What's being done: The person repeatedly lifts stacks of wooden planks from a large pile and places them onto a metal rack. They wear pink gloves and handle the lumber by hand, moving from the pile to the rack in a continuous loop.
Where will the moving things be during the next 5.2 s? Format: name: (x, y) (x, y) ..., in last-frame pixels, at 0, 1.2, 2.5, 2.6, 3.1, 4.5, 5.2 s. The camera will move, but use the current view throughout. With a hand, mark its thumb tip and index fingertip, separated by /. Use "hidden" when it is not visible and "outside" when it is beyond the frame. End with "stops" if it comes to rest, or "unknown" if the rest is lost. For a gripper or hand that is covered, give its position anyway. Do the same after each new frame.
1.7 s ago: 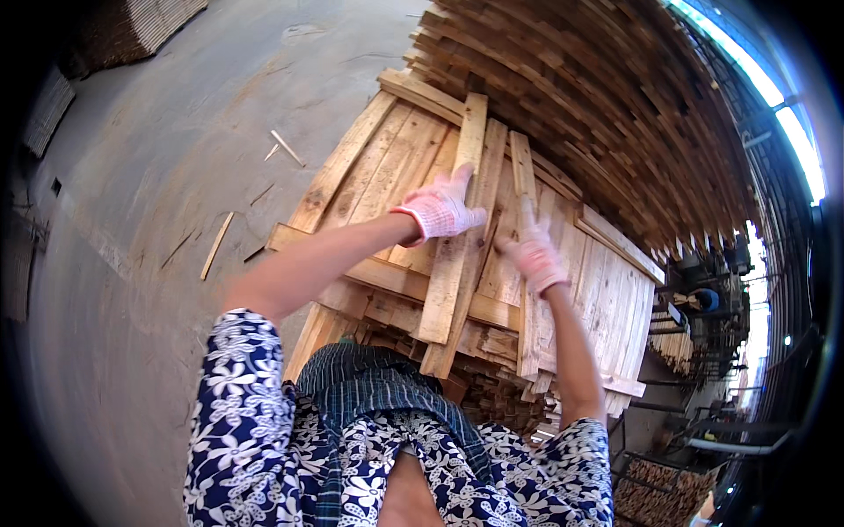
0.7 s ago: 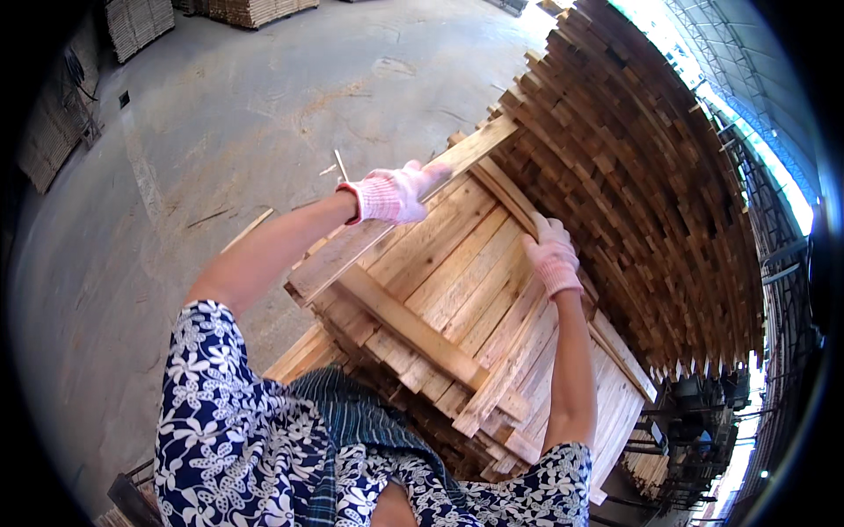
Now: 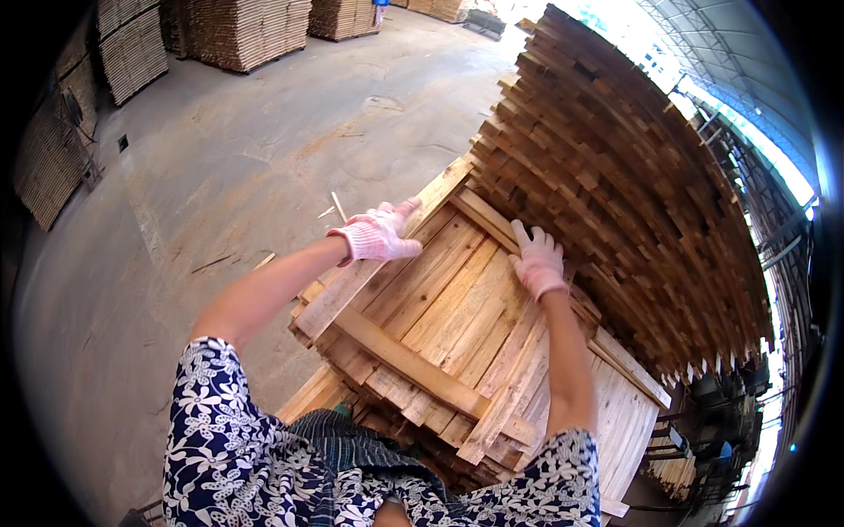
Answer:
pale wooden plank: (385, 246) (365, 234) hidden hidden hidden (372, 223) (372, 223)
narrow wooden plank: (514, 379) (381, 256) hidden hidden hidden (391, 240) (391, 240)
bundle of wooden planks: hidden hidden outside outside outside (561, 402) (592, 424)
left hand: (405, 245)/(404, 206) (341, 196)/(349, 175) outside outside outside (579, 404)/(575, 392) (472, 309)/(465, 282)
right hand: (514, 261)/(522, 225) (389, 223)/(402, 207) outside outside outside (597, 417)/(608, 393) (625, 431)/(639, 419)

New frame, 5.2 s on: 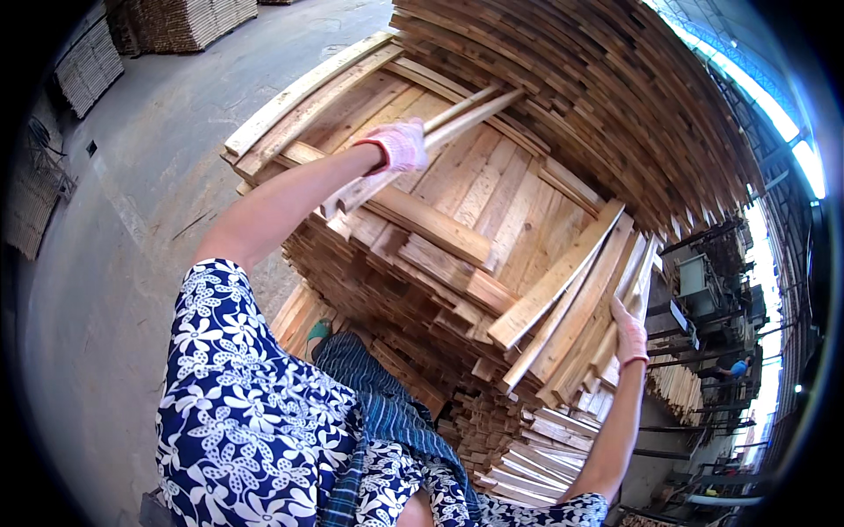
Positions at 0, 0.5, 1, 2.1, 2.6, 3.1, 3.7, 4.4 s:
pale wooden plank: (306, 90) (306, 90) (306, 90) (306, 90) (306, 90) (355, 135) (360, 121) (343, 136)
bundle of wooden planks: (583, 300) (577, 277) (577, 277) (582, 304) (511, 222) (444, 195) (442, 196) (424, 193)
left hand: (414, 158)/(406, 138) (412, 155)/(398, 158) (396, 146)/(405, 125) (419, 135)/(419, 106) (387, 129)/(380, 105) (379, 113)/(360, 115) (445, 144)/(438, 141) (381, 117)/(357, 114)
right hand: (621, 299)/(635, 290) (481, 183)/(522, 173) (459, 168)/(478, 161) (600, 281)/(612, 265) (523, 206)/(544, 195) (459, 164)/(498, 165) (468, 160)/(492, 169) (449, 160)/(469, 149)

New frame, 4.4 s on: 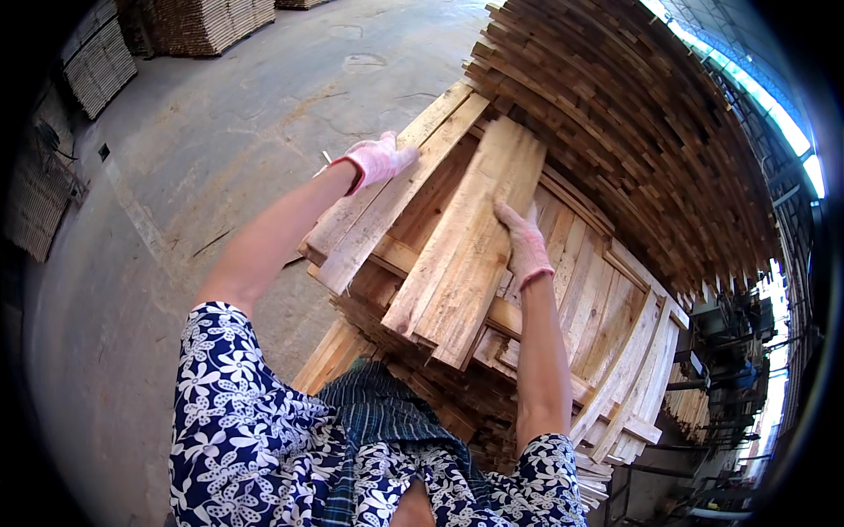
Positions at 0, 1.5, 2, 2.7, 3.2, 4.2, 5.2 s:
pale wooden plank: (382, 165) (389, 163) (355, 122) stops
bundle of wooden planks: (468, 237) (444, 223) (389, 154) stops
bundle of wooden planks: hidden hidden hidden (571, 448) (574, 456) (527, 483) (657, 355)
left hand: (426, 148)/(398, 141) (417, 160)/(387, 135) (467, 341)/(515, 321) (539, 419)/(517, 413) (550, 434)/(534, 429) (537, 483)/(518, 486) (670, 434)/(669, 363)
right hand: (496, 203)/(514, 189) (498, 242)/(500, 228) (583, 352)/(620, 335) (555, 459)/(549, 466) (566, 455)/(555, 465) (538, 509)/(528, 499) (659, 432)/(674, 408)

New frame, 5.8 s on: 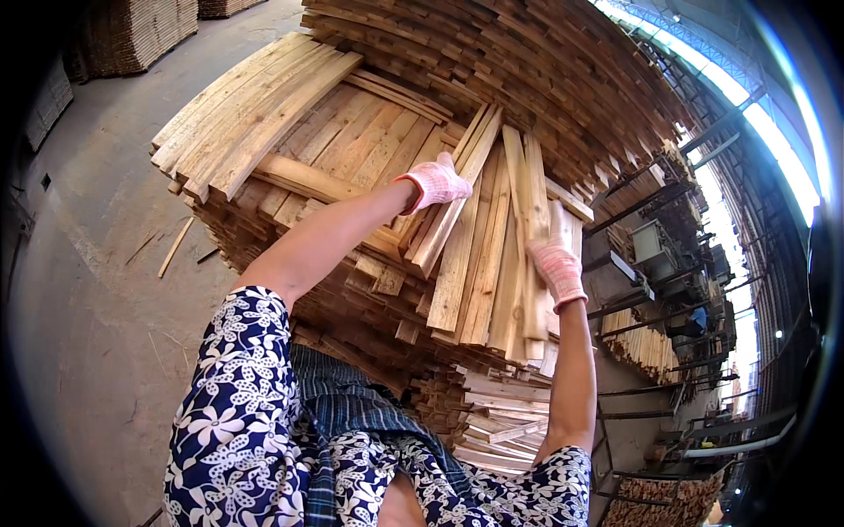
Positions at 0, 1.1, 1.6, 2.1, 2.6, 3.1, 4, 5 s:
bundle of wooden planks: (491, 237) (482, 211) (507, 249) (507, 249) (491, 255) (489, 253) (496, 261) (404, 204)
left hand: (464, 197)/(446, 168) (323, 124)/(320, 95) (270, 125)/(277, 101) (293, 124)/(305, 100) (482, 223)/(477, 188) (375, 165)/(376, 135) (486, 227)/(496, 215) (201, 93)/(216, 92)
right hand: (517, 238)/(546, 204) (440, 135)/(452, 145) (361, 162)/(381, 143) (397, 163)/(418, 136) (530, 235)/(543, 229) (511, 225)/(532, 210) (513, 236)/(521, 216) (400, 170)/(427, 149)

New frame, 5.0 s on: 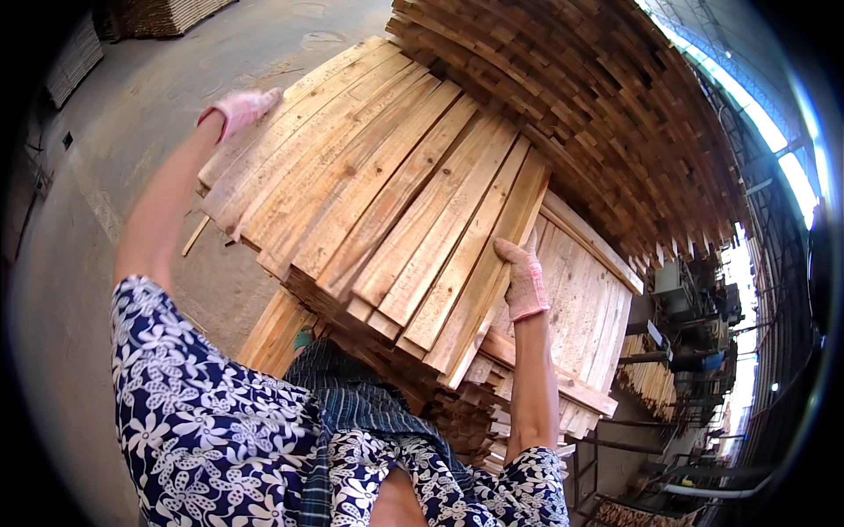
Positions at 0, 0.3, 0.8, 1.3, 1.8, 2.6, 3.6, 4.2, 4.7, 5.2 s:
bundle of wooden planks: (475, 250) (479, 258) (487, 260) (477, 250) (469, 259) (468, 253) (463, 254) (466, 246) (460, 243) (456, 249)
left hand: (271, 94)/(290, 95) (300, 107)/(289, 107) (392, 279)/(423, 235) (386, 320)/(412, 293) (389, 329)/(415, 306) (327, 109)/(295, 87) (473, 202)/(452, 161) (445, 179)/(441, 165) (462, 198)/(443, 164) (312, 105)/(285, 99)
right hand: (500, 246)/(524, 221) (499, 260)/(521, 239) (523, 218)/(513, 215) (520, 221)/(508, 215) (512, 217)/(505, 212) (506, 201)/(531, 193) (515, 186)/(518, 193) (506, 181)/(517, 182) (509, 191)/(523, 193) (475, 238)/(518, 219)

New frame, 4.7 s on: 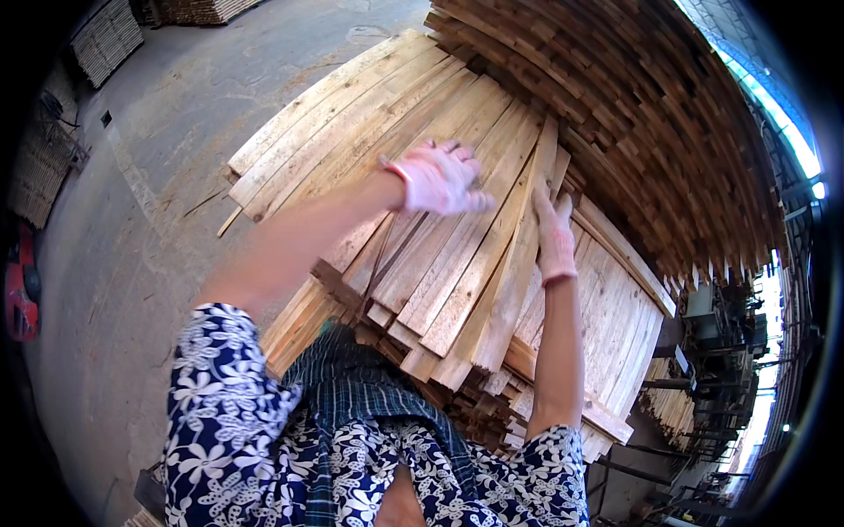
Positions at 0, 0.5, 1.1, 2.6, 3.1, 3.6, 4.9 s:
bundle of wooden planks: (488, 244) (478, 241) (493, 245) (486, 219) stops
left hand: (489, 198)/(472, 161) (337, 96)/(311, 90) (420, 419)/(472, 379) (373, 314)/(425, 284) (386, 369)/(444, 327) (473, 375)/(498, 319) (474, 380)/(506, 329)
right hand: (540, 192)/(556, 195) (502, 240)/(548, 222) (532, 264)/(549, 242) (617, 305)/(620, 282) (562, 193)/(571, 175) (565, 186)/(575, 171) (560, 183)/(572, 153)

